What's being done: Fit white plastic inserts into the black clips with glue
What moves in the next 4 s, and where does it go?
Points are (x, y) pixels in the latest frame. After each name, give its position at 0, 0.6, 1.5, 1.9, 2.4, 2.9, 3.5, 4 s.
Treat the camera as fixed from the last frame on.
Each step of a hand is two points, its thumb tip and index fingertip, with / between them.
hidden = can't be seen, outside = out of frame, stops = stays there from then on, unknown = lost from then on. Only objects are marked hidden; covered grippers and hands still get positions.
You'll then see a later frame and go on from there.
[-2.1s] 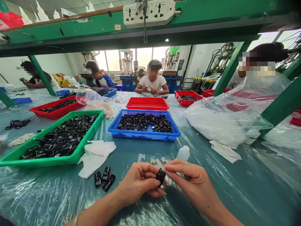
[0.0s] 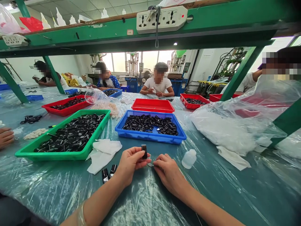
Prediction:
black plastic clip: (144, 151) (145, 152) (159, 170) (162, 176) (161, 174) stops
left hand: (148, 150)/(146, 151) (147, 150)/(146, 152) (162, 169)/(160, 169) (167, 177)/(165, 175) (166, 174)/(163, 173) (166, 173)/(163, 173) (166, 174)/(165, 175) (167, 174)/(163, 173)
right hand: (156, 164)/(152, 170) (149, 157)/(149, 156) (164, 163)/(160, 167) (165, 166)/(164, 169) (166, 170)/(161, 167) (165, 170)/(159, 165) (165, 170)/(161, 170) (165, 170)/(160, 167)

